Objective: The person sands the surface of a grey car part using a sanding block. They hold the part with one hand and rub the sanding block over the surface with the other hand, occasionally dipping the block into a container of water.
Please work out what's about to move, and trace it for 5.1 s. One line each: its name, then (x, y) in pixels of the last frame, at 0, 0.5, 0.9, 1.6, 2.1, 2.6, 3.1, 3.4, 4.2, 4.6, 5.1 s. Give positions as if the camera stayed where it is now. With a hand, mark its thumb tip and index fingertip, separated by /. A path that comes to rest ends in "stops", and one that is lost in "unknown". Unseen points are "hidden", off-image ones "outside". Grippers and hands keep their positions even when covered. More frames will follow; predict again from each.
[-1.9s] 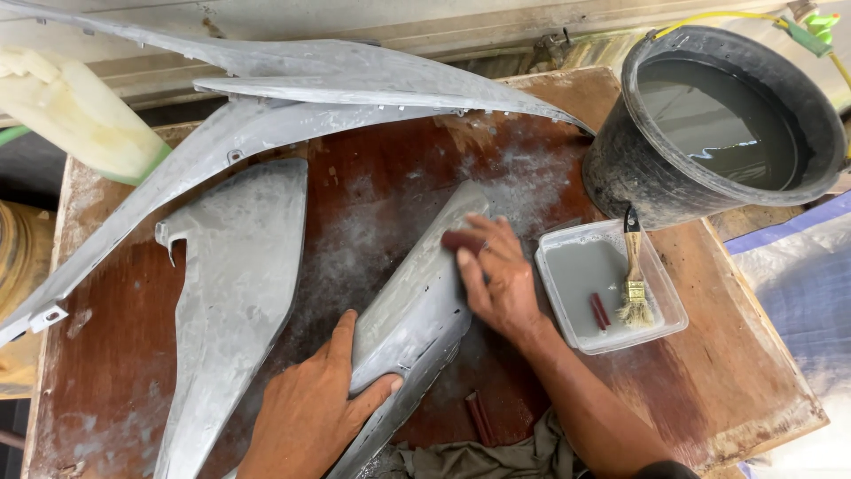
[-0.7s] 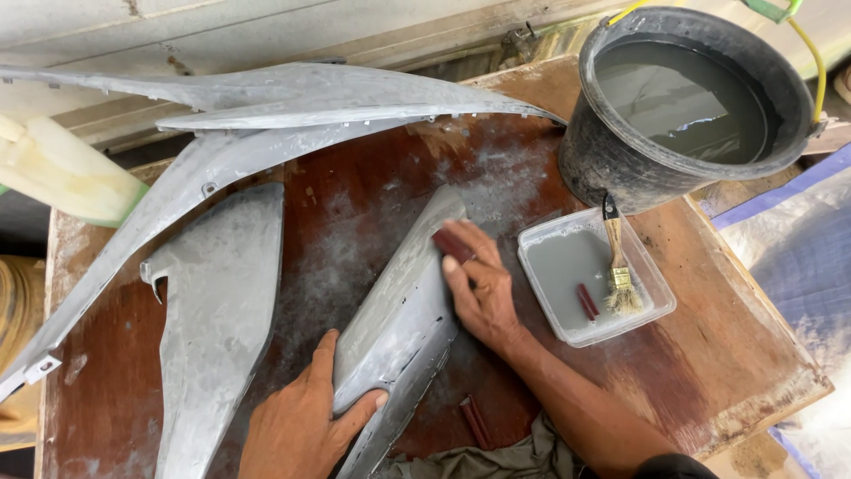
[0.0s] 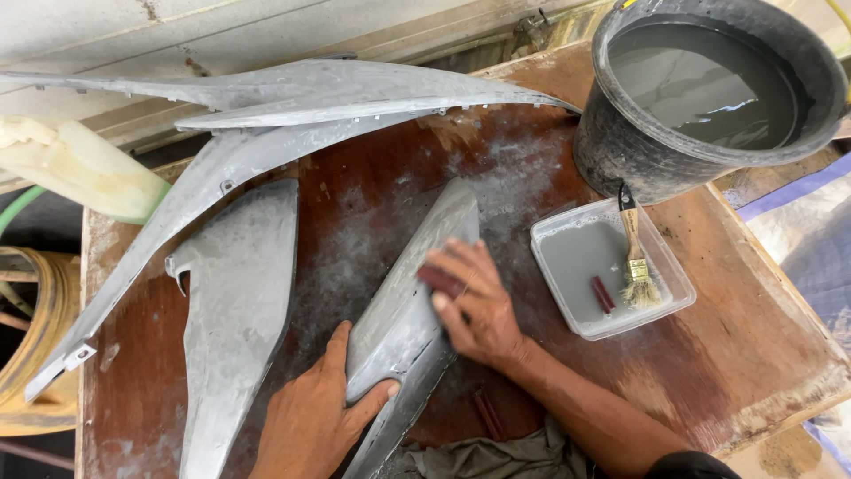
dark red sanding block: (441, 281) (439, 280) (412, 327) (417, 319) (409, 308) (385, 326) (393, 306) (358, 345) (412, 290) (413, 293) (405, 306)
left hand: (388, 386)/(337, 331) (389, 383)/(338, 332) (390, 384)/(337, 333) (391, 383)/(339, 337) (387, 387)/(334, 343) (394, 390)/(346, 380) (392, 391)/(345, 381) (393, 395)/(344, 384) (391, 387)/(344, 377) stops
right hand: (434, 296)/(426, 301) (433, 295)/(421, 288) (409, 344)/(396, 329) (412, 331)/(412, 343) (406, 319)/(395, 315) (382, 338)/(377, 336) (392, 320)/(384, 318) (360, 365)/(347, 352) (412, 304)/(404, 304) (409, 307)/(404, 311) (403, 315)/(399, 320)

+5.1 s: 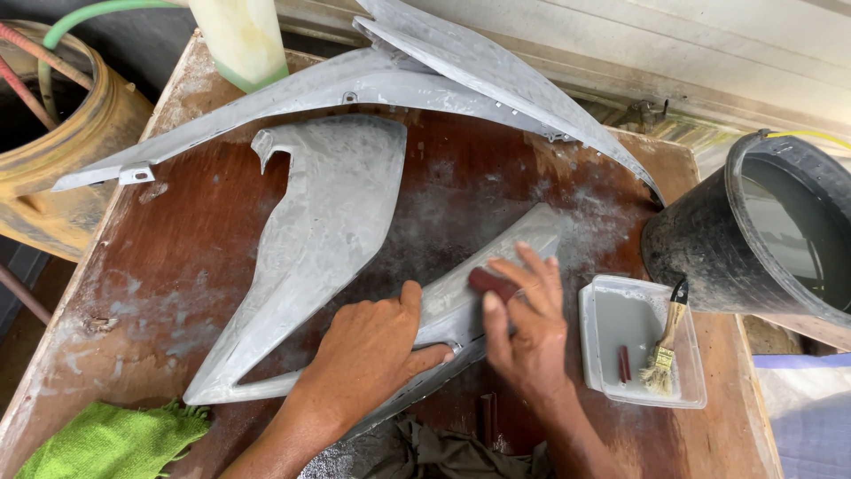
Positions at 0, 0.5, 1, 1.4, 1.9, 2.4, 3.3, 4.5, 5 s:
dark red sanding block: (493, 285) (481, 292) (507, 279) (503, 281) (498, 279) (528, 256) (530, 245) (571, 236) (568, 246)
left hand: (449, 350)/(404, 314) (450, 351)/(404, 322) (450, 350)/(405, 312) (447, 349)/(440, 272) (441, 349)/(438, 269) (438, 348)/(429, 270) stops
right hand: (490, 292)/(478, 294) (475, 305)/(466, 300) (502, 289)/(491, 293) (496, 293)/(486, 280) (490, 295)/(481, 279) (523, 271)/(510, 266) (525, 257)/(513, 255) (565, 246)/(555, 233) (559, 257)/(540, 278)

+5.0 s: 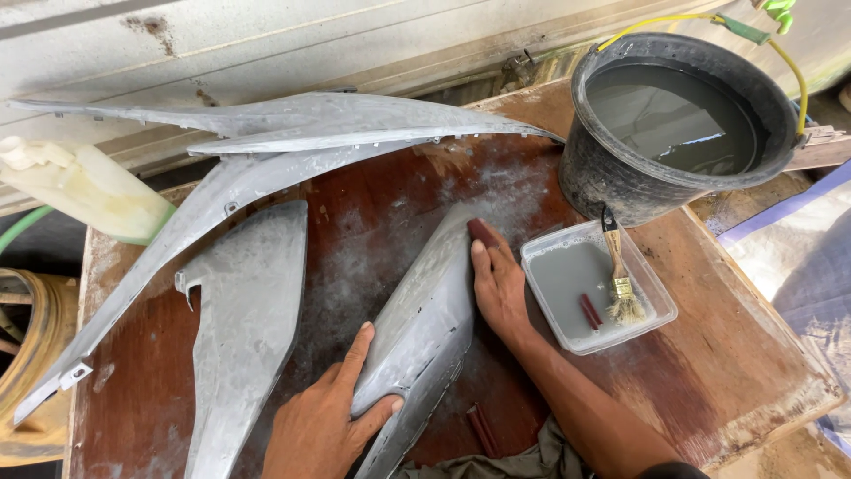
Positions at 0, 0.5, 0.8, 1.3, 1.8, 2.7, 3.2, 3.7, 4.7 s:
dark red sanding block: (481, 233) (488, 230) (486, 236) (460, 270) (424, 323) (417, 349) (399, 389) (390, 381) (422, 368)
left hand: (396, 398)/(361, 328) (395, 399)/(361, 328) (396, 399)/(361, 328) (397, 396)/(360, 327) (397, 396)/(362, 326) (399, 394)/(341, 334) (400, 404)/(335, 336) (395, 409)/(330, 336) (393, 404)/(342, 335)
right hand: (476, 249)/(476, 273) (480, 246)/(473, 240) (477, 253)/(473, 273) (452, 289)/(456, 312) (420, 344)/(409, 325) (414, 368)/(397, 350) (400, 404)/(381, 387) (387, 398)/(373, 385) (416, 383)/(412, 378)

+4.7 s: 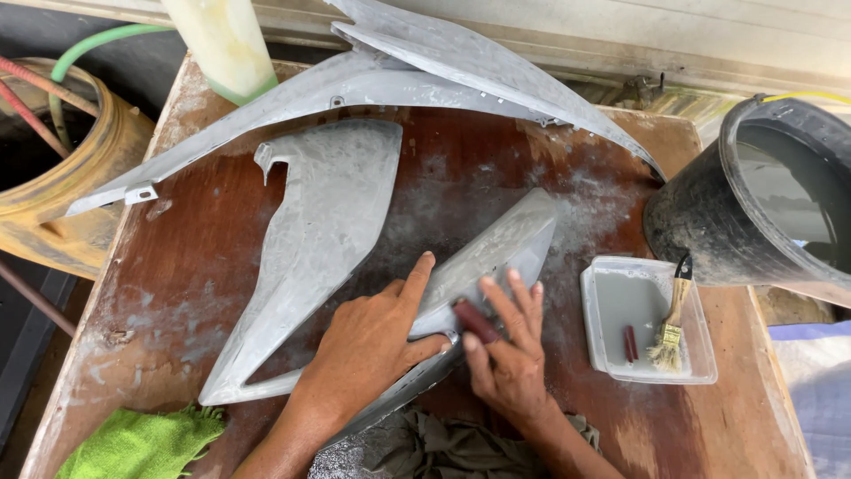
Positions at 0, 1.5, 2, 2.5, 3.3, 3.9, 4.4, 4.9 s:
dark red sanding block: (476, 322) (509, 282) (497, 293) (500, 286) (515, 286) (525, 277) stops
left hand: (445, 341)/(419, 259) (444, 331)/(424, 256) (445, 328)/(420, 254) (442, 343)/(427, 249) stops
right hand: (467, 333)/(461, 327) (496, 300)/(491, 286) (486, 313)/(479, 325) (489, 305)/(489, 330) (509, 300)/(499, 297) (511, 294)/(504, 319) (518, 289)/(510, 296) (515, 287)/(505, 297)

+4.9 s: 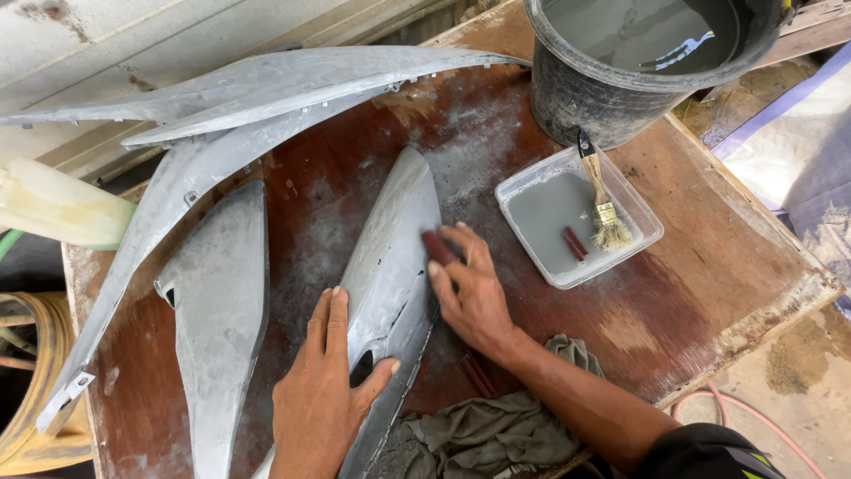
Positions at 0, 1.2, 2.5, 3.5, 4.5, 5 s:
dark red sanding block: (439, 249) (414, 288) (409, 279) (401, 313) (411, 324) (409, 322)
right hand: (433, 270)/(435, 282) (414, 311)/(407, 304) (409, 299)/(396, 283) (402, 333)/(384, 311) (416, 337)/(395, 326) (413, 335)/(393, 325)

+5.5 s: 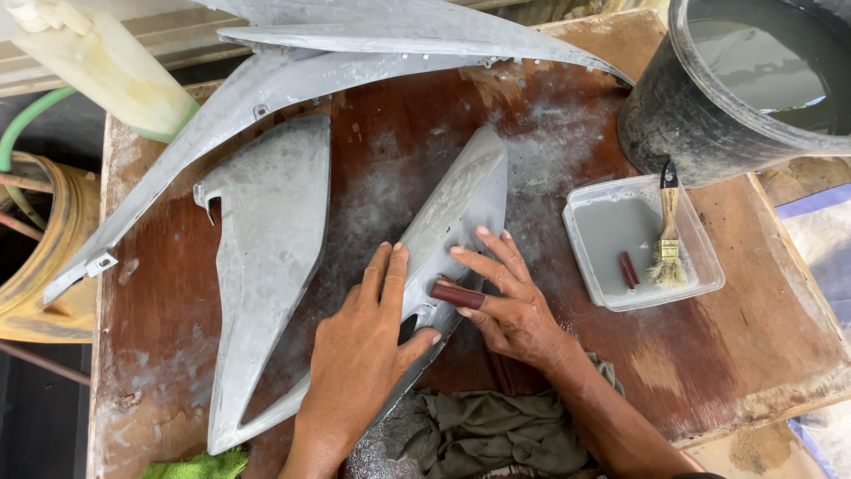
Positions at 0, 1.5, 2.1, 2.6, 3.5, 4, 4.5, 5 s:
dark red sanding block: (457, 295) (460, 289) (460, 282) (458, 280) (493, 261) (485, 268) (483, 272) (467, 287)
right hand: (457, 312)/(442, 296) (461, 305)/(444, 288) (459, 301)/(448, 282) (454, 299)/(443, 280) (488, 279)/(486, 288) (479, 286)/(473, 266) (478, 288)/(474, 275) (464, 307)/(461, 310)

